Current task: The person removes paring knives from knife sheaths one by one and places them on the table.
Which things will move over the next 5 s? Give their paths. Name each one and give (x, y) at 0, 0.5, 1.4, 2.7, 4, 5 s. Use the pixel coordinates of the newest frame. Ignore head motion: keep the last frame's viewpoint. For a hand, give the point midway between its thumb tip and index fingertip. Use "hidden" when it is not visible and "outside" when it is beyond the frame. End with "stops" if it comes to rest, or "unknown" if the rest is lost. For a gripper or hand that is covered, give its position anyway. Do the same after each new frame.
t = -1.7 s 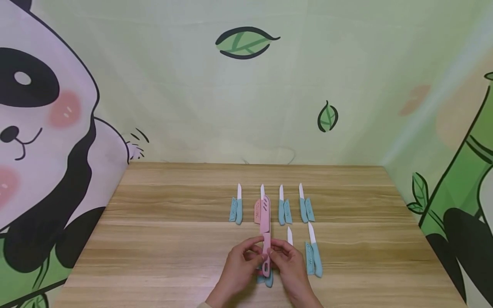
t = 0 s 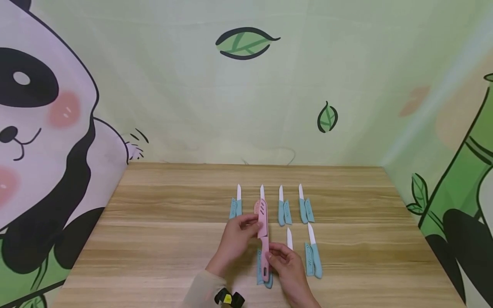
pink-handled paring knife with steel blade: (265, 245) (265, 245) (265, 246) (262, 257) (262, 271) (260, 276)
pink slotted knife sheath: (263, 218) (262, 219) (263, 220) (260, 217) (258, 216) (255, 211)
right hand: (262, 241) (261, 242) (261, 244) (260, 256) (259, 277) (258, 280)

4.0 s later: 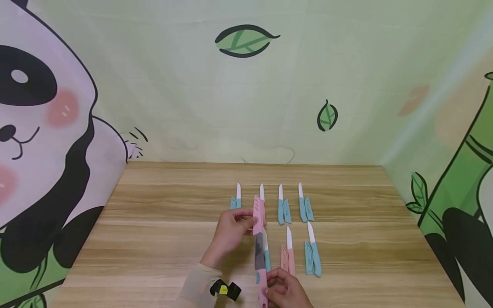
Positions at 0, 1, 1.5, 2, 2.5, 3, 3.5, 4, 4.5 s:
pink-handled paring knife with steel blade: (261, 269) (260, 275) (260, 275) (262, 271) (260, 265) (250, 265) (243, 263) stops
pink slotted knife sheath: (258, 215) (255, 210) (254, 212) (244, 221) (237, 239) (233, 259) (231, 265) (230, 266) (231, 274)
left hand: (253, 212) (250, 207) (250, 208) (240, 217) (234, 233) (231, 251) (229, 257) (228, 255) (230, 262)
right hand: (258, 275) (258, 279) (259, 279) (259, 275) (255, 266) (247, 261) (240, 256) stops

